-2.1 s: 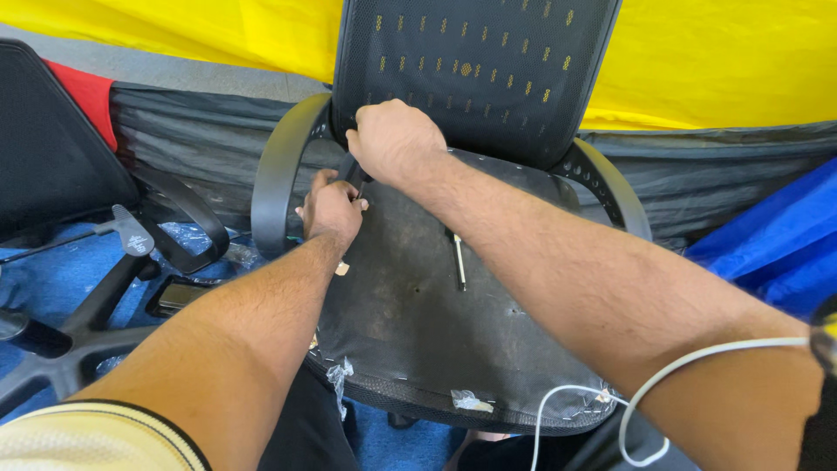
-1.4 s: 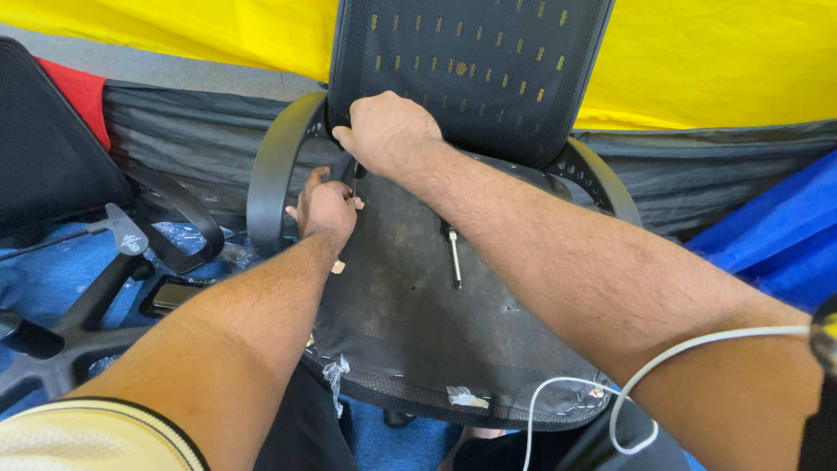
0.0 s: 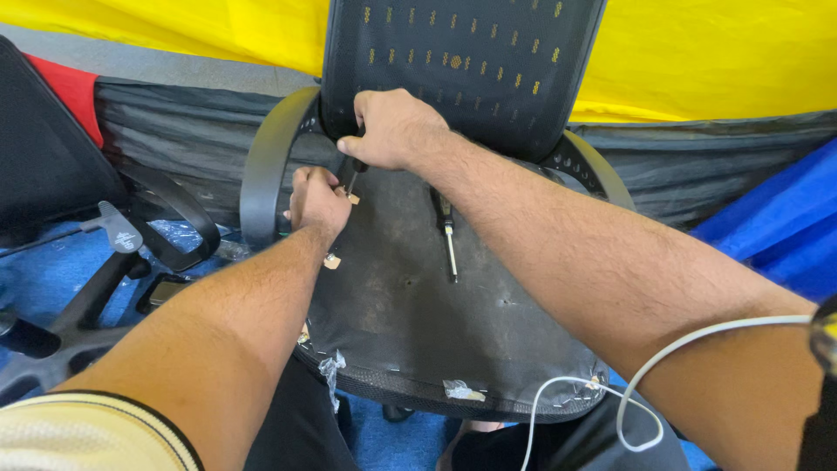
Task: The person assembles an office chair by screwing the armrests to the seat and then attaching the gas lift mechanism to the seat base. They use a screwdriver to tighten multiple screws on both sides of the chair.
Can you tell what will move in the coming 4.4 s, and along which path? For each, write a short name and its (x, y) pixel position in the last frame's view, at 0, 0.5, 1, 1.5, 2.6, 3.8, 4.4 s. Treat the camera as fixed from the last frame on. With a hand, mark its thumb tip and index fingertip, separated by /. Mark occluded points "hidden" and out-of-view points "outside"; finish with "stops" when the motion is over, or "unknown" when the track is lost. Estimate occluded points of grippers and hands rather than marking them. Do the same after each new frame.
black-handled screwdriver: (357, 165) (455, 194) (516, 303) (495, 326) (509, 329) (662, 208) (631, 193)
left hand: (342, 193)/(336, 182) (340, 188)/(327, 180) (395, 205)/(394, 193) (523, 252)/(537, 236) (565, 239)/(562, 235) stops
right hand: (350, 145)/(369, 124) (471, 184)/(486, 182) (546, 314)/(553, 309) (522, 353)/(531, 330) (535, 357)/(540, 335) (679, 190)/(737, 152) (642, 176)/(684, 137)

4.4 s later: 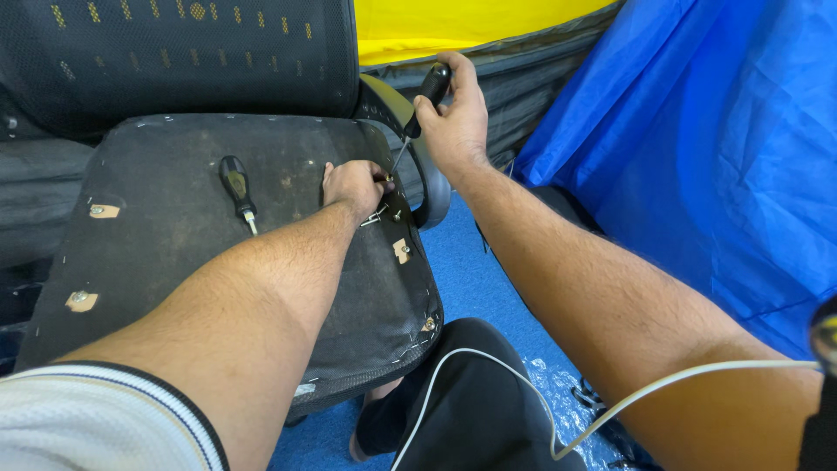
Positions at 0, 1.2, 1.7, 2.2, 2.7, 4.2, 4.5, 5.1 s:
black-handled screwdriver: (416, 123) (399, 130) (396, 126) (396, 132) (396, 132) (393, 129) (393, 126) (399, 133)
right hand: (419, 103)/(440, 55) (384, 95)/(418, 67) (383, 103)/(396, 80) (386, 115)/(386, 94) (386, 98)/(386, 77) (373, 98)/(401, 75) (382, 92)/(401, 68) (372, 79)/(395, 79)

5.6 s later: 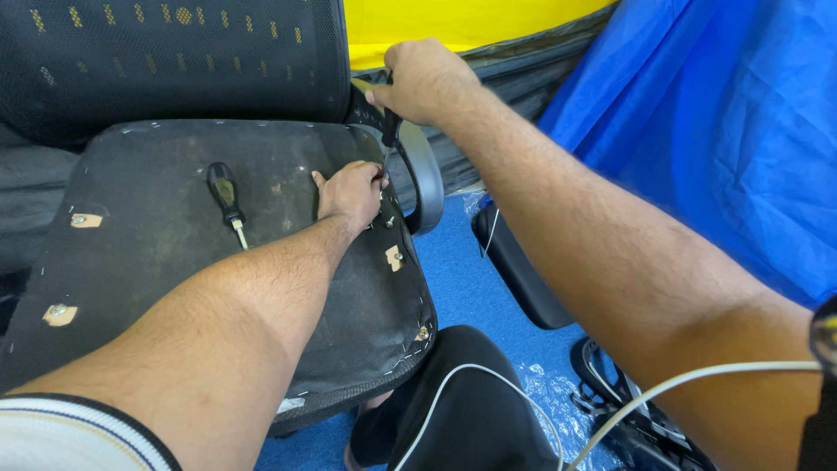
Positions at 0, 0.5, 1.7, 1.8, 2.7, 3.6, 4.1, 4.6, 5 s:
right hand: (371, 100)/(396, 73) (373, 93)/(417, 79) (383, 117)/(387, 87) (380, 111)/(391, 85) (370, 106)/(392, 83) (374, 85)/(401, 83) (374, 82)/(397, 81) (374, 85)/(395, 83) (365, 83)/(388, 68)

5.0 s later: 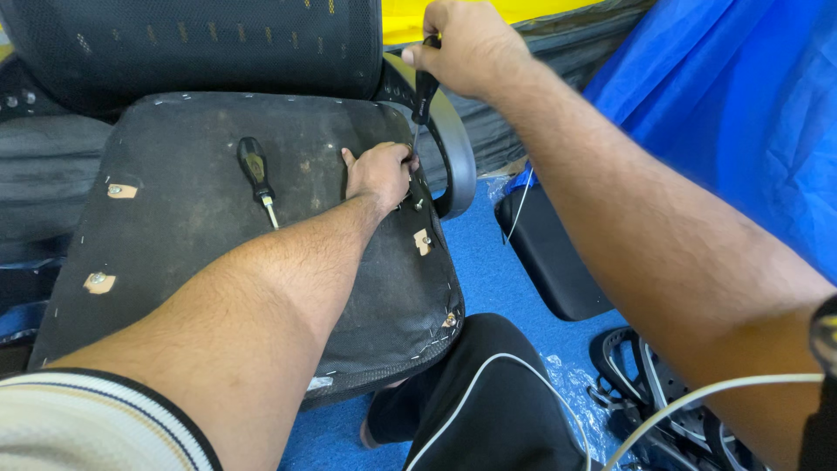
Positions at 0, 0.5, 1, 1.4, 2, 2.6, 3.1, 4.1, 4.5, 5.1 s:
black-handled screwdriver: (421, 109) (430, 114) (432, 123) (429, 118) (426, 125) (433, 124) (436, 119) (424, 121) (420, 120) (411, 119)
right hand: (407, 60)/(432, 44) (420, 62)/(436, 57) (421, 79)/(442, 72) (431, 96)/(433, 68) (425, 105)/(430, 86) (418, 79)/(436, 77) (418, 75)/(447, 71) (401, 78)/(433, 70) (414, 94)/(419, 79) (406, 99)/(411, 69)

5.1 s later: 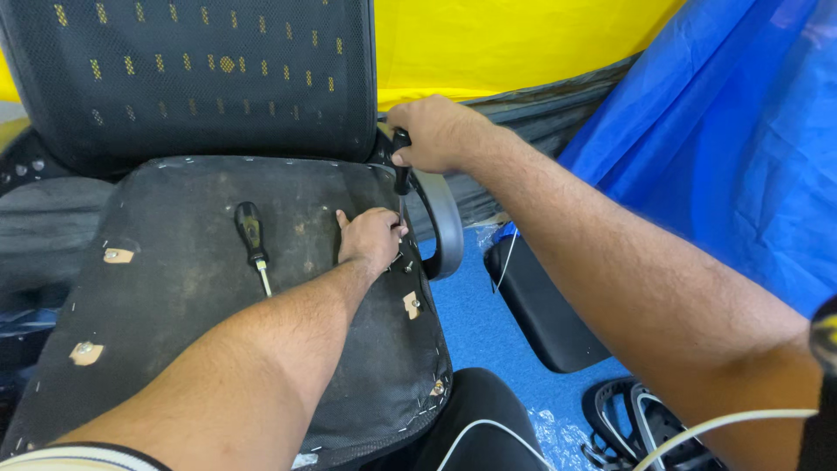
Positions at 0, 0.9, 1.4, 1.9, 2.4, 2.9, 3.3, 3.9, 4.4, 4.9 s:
black-handled screwdriver: (402, 181) (415, 185) stops
right hand: (397, 164)/(402, 136) (404, 153)/(427, 137) (390, 144)/(419, 141) (401, 152)/(423, 141) (392, 152)/(420, 138) (400, 160)/(429, 139) (387, 148)/(415, 144) (389, 157)/(421, 140) (404, 153)/(429, 145) (398, 146)/(424, 143)

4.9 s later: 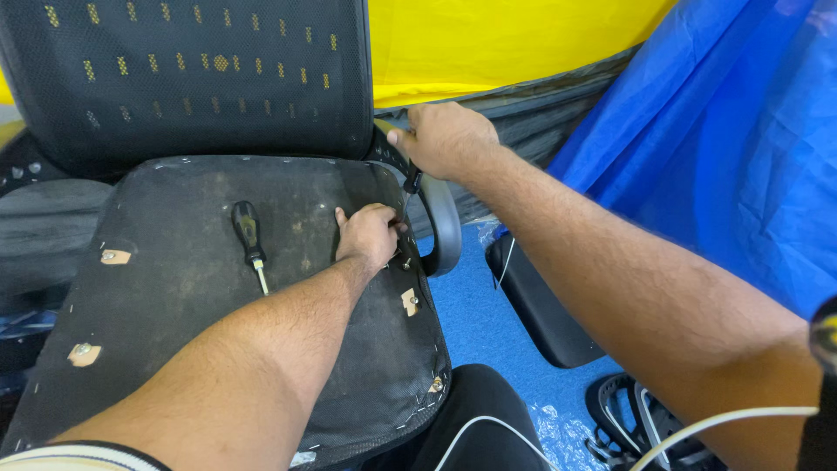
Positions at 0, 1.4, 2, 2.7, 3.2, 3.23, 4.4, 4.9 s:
right hand: (395, 142)/(422, 138) (407, 153)/(416, 142) (392, 163)/(415, 136) (403, 149)/(416, 143) (403, 143)/(426, 145) (405, 148)/(424, 143) (404, 160)/(417, 145) (401, 146)/(427, 133)

